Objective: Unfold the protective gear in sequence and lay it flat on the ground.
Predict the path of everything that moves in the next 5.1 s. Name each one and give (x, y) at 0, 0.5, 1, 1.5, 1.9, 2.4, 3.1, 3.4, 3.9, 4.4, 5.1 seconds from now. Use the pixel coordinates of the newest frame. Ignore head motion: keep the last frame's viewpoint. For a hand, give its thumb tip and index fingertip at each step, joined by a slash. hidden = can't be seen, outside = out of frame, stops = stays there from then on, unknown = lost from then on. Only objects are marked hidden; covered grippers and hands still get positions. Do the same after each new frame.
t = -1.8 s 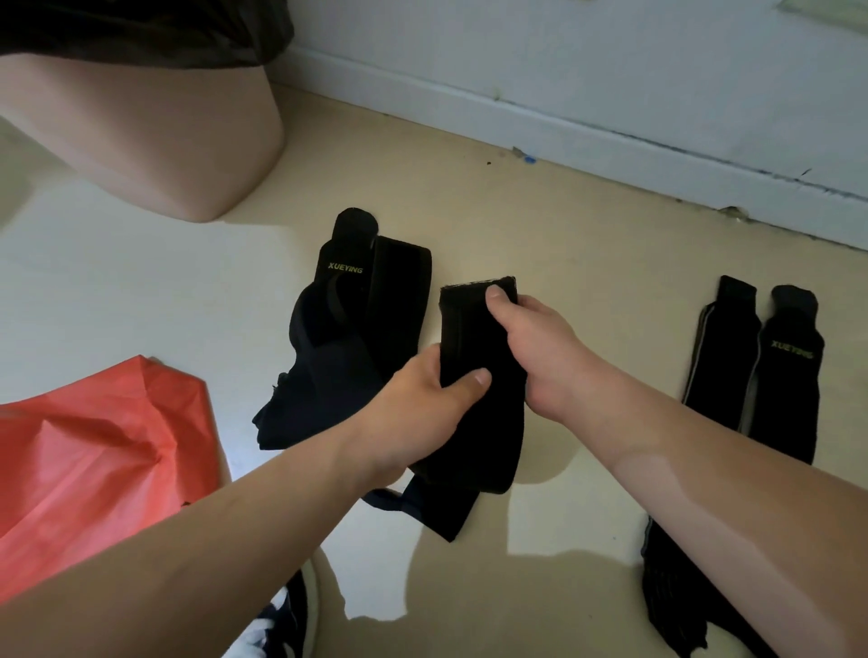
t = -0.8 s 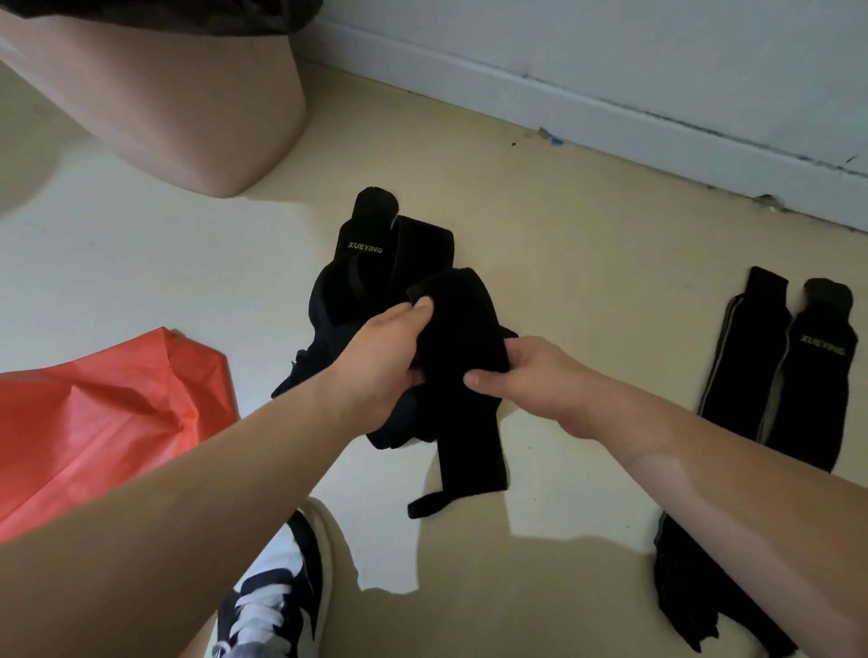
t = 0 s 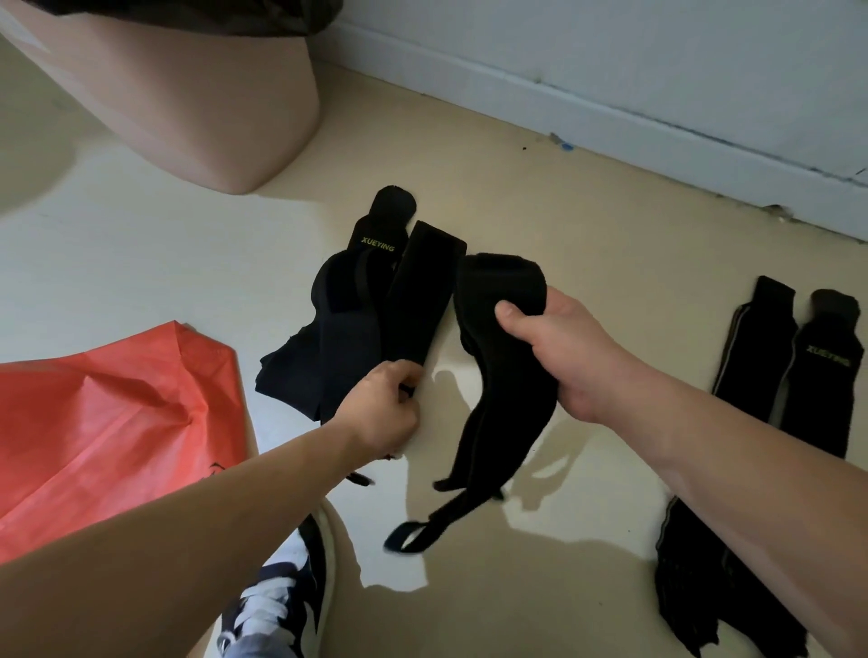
black XTEP wrist wraps: (510, 373) (633, 388) (722, 411) (654, 440) (646, 445) (715, 456) (741, 429) (687, 382) stops
black XUEYING wrist wrap: (353, 326) (353, 326) (353, 326) (353, 326) (353, 326) (353, 326) (353, 326) (353, 326) (349, 313) (416, 346) (480, 420)
left hand: (413, 398)/(426, 377) (596, 398)/(596, 375) (628, 453)/(607, 452) (540, 513)/(541, 510) (542, 505)/(537, 487) (594, 495)/(598, 461) (576, 464)/(584, 437) (455, 378)/(464, 353) (369, 346)/(369, 318) (422, 395)/(402, 365) (384, 353)/(379, 320)
right hand: (498, 305)/(487, 290) (624, 258)/(581, 284) (726, 346)/(731, 300) (617, 394)/(630, 345) (624, 394)/(634, 350) (648, 420)/(646, 383) (631, 426)/(628, 397) (490, 358)/(487, 358) (413, 335)/(419, 325) (426, 317)/(425, 339) (469, 348)/(462, 347)

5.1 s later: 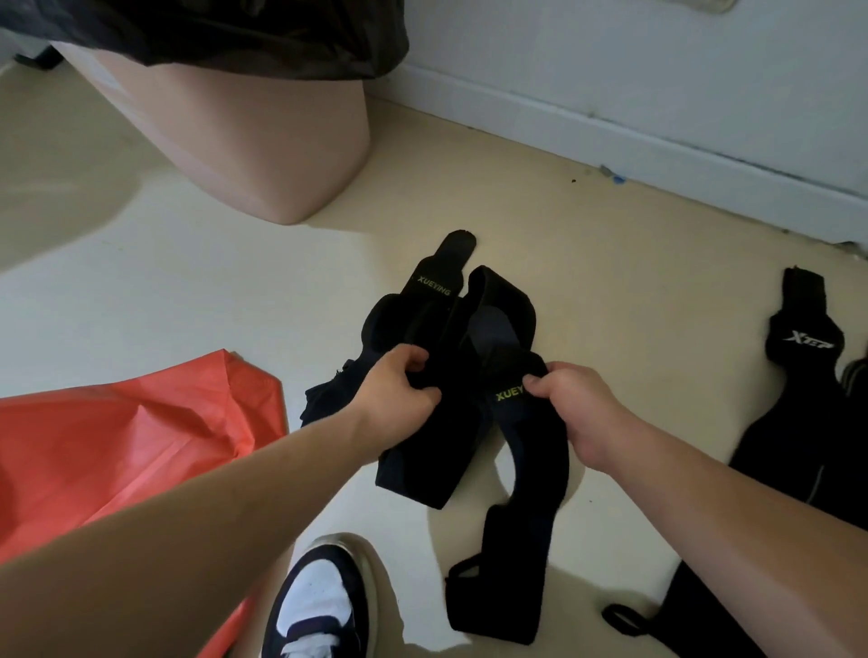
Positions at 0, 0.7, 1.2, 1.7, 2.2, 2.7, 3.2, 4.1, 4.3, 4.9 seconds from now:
black XUEYING wrist wrap: (536, 468) (548, 461) (556, 470) (577, 480) (559, 486) (572, 451) (559, 468) (562, 448) (551, 442) (515, 445)
black XUEYING wrist wrap: (414, 332) (413, 351) (413, 351) (413, 351) (413, 351) (413, 351) (413, 351) (433, 347) (424, 351) (422, 392)
black MANUEKLEAR wrist wraps: (481, 353) (495, 366) (497, 389) (499, 392) (488, 391) (511, 424) (493, 405) (411, 505) stops
left hand: (435, 392)/(429, 355) (504, 419)/(501, 410) (499, 471)/(497, 462) (495, 448)/(485, 450) (456, 432)/(474, 416) (476, 453)/(507, 442) (460, 455)/(485, 452) (435, 345)/(417, 353) (426, 319)/(391, 300) (445, 355)/(431, 357)
right hand: (523, 389)/(516, 387) (558, 373)/(555, 375) (537, 383)/(542, 388) (548, 374)/(554, 389) (507, 386)/(499, 401) (576, 318)/(545, 343) (552, 362)/(536, 387) (574, 335)/(557, 337) (556, 323)/(544, 327) (522, 336)/(506, 328)

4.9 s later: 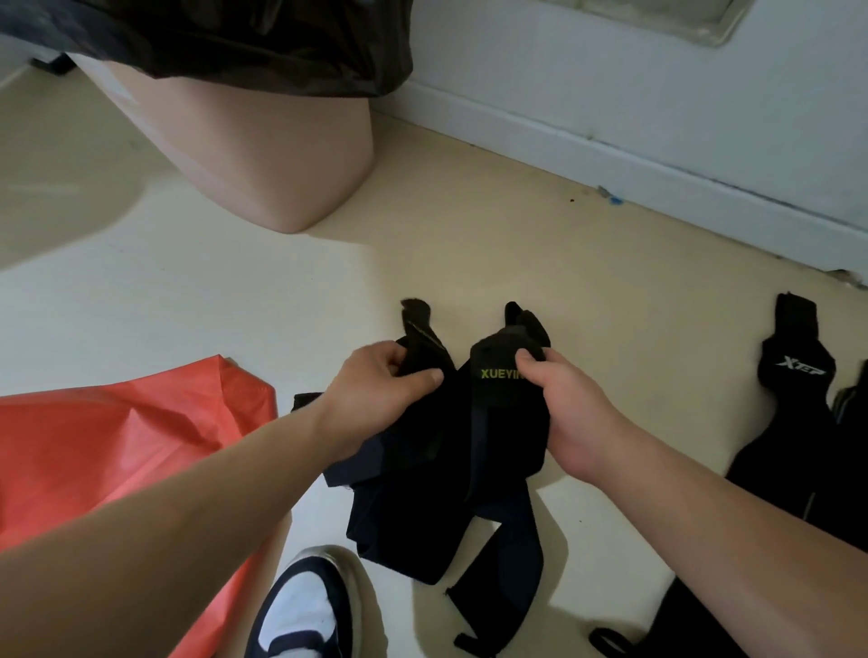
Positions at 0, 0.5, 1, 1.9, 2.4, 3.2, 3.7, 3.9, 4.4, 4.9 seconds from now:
black XUEYING wrist wrap: (507, 461) (478, 445) (466, 458) (464, 471) (499, 445) (513, 447) (516, 420) (510, 410) (490, 404) (489, 406)
black XUEYING wrist wrap: (414, 407) (414, 420) (408, 438) (409, 442) (437, 432) (494, 454) (507, 422) (500, 413) (484, 406) (486, 408)
left hand: (439, 370)/(425, 371) (452, 389)/(450, 395) (439, 395)/(454, 387) (423, 380)/(415, 384) (424, 319)/(434, 350) (471, 367)/(497, 398) (519, 458)/(517, 432) (490, 421)/(491, 416) (516, 440)/(511, 423) (510, 422)/(507, 415)
right hand: (516, 353)/(501, 345) (486, 346)/(462, 336) (476, 368)/(456, 356) (459, 362)/(456, 373) (497, 334)/(488, 343) (505, 335)/(486, 331) (558, 296)/(533, 319) (546, 283)/(521, 311) (514, 291)/(500, 298) (502, 279)/(464, 297)

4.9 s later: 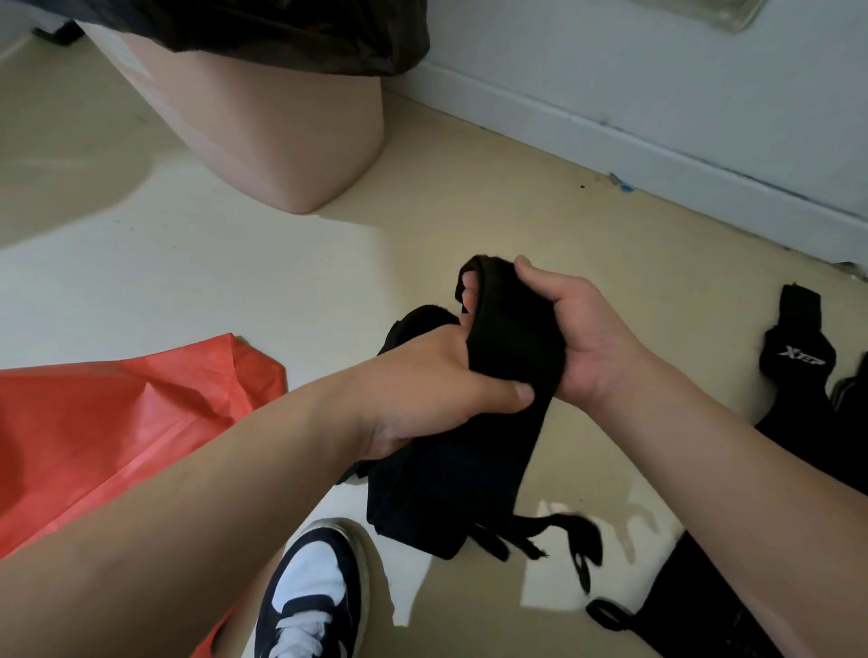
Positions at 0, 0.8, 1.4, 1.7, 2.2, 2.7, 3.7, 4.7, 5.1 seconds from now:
black XUEYING wrist wrap: (510, 380) (824, 459) (839, 441) (791, 457) (753, 448) (710, 415) stops
black XUEYING wrist wrap: (503, 384) (638, 425) (645, 422) (651, 443) (670, 450) hidden hidden hidden hidden
black MANUEKLEAR wrist wraps: (406, 503) (406, 503) (406, 503) (406, 503) (406, 503) (535, 425) (586, 441) (516, 432) (511, 430)
black JINCYO wrist wraps: (414, 330) (414, 330) (414, 330) (414, 330) (414, 330) (414, 330) (423, 390) (447, 388) (434, 406)
left hand: (522, 400)/(518, 394) (623, 481)/(614, 474) (587, 510)/(599, 500) (591, 557)/(599, 549) (486, 431)/(481, 398) (529, 500)/(529, 500) (482, 447)/(501, 403) (456, 385)/(443, 350) (439, 432)/(441, 414)
right hand: (515, 262)/(476, 279) (736, 372)/(754, 311) (635, 425)/(636, 383) (614, 459)/(641, 433) (592, 433)/(611, 421) (525, 350)/(519, 386) (564, 337)/(561, 370) (504, 411)/(491, 383) (515, 402)/(502, 364)

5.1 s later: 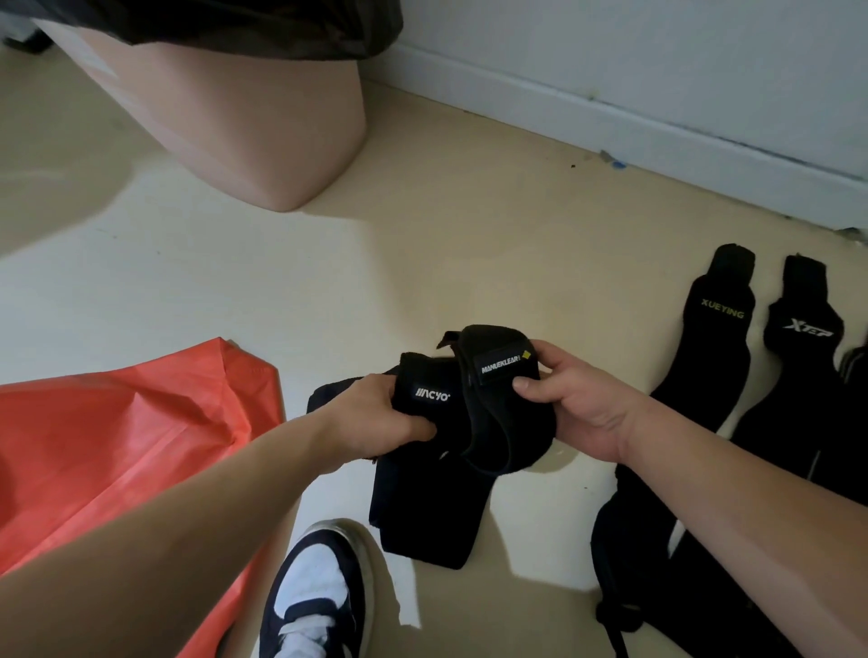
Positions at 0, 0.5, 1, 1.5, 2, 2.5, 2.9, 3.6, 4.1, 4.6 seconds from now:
black MANUEKLEAR wrist wraps: (507, 421) (507, 422) (503, 425) (516, 418) (530, 391) (545, 416) (546, 406) (646, 372) (637, 404) (640, 389)
black JINCYO wrist wraps: (427, 400) (422, 388) (419, 393) (410, 378) (378, 373) stops
left hand: (434, 426)/(436, 408) (458, 398)/(461, 378) (450, 374)/(463, 377) (389, 350)/(403, 357) (485, 325)/(511, 358) (508, 387)/(504, 415) (534, 387)/(523, 376) (586, 447)/(590, 429) (595, 448)/(594, 440) (574, 414)/(569, 415)
right hand: (511, 391)/(496, 353) (505, 366)/(488, 342) (501, 366)/(472, 352) (513, 372)/(483, 344) (523, 363)/(510, 307) (511, 320)/(500, 316) (513, 296)/(511, 294) (662, 235)/(641, 247) (601, 371)/(589, 365) (632, 336)/(673, 311)

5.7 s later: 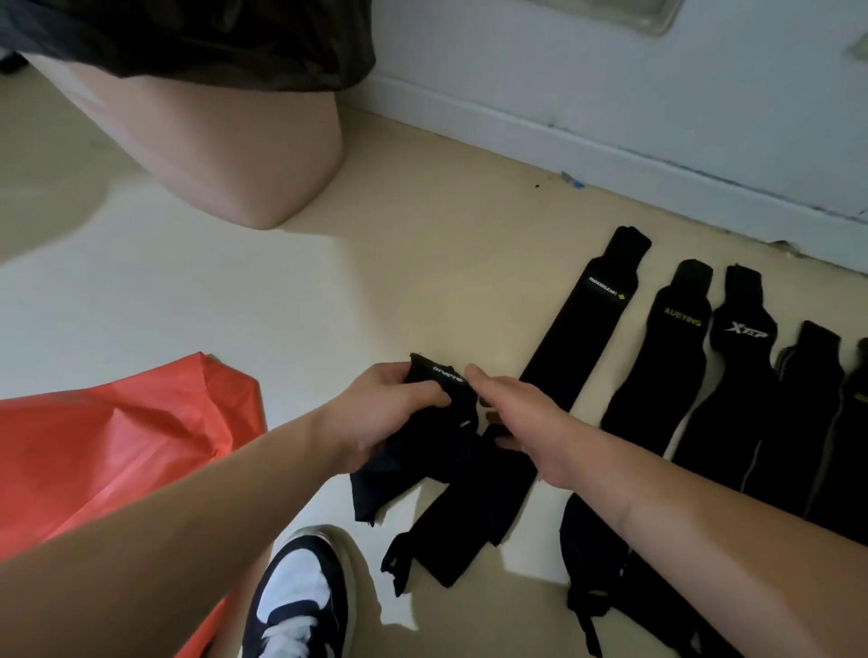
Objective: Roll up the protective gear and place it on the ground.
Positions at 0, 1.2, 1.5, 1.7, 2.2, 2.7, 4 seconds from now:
black JINCYO wrist wraps: (427, 427) (501, 463) (487, 445) (487, 420) hidden hidden hidden
left hand: (448, 401)/(448, 396) (483, 423)/(481, 406) (430, 363)/(435, 364) (439, 324)/(454, 339) unknown
right hand: (466, 366)/(463, 396) (532, 433)/(505, 428) (562, 388)/(526, 396) (543, 365)/(507, 359) unknown

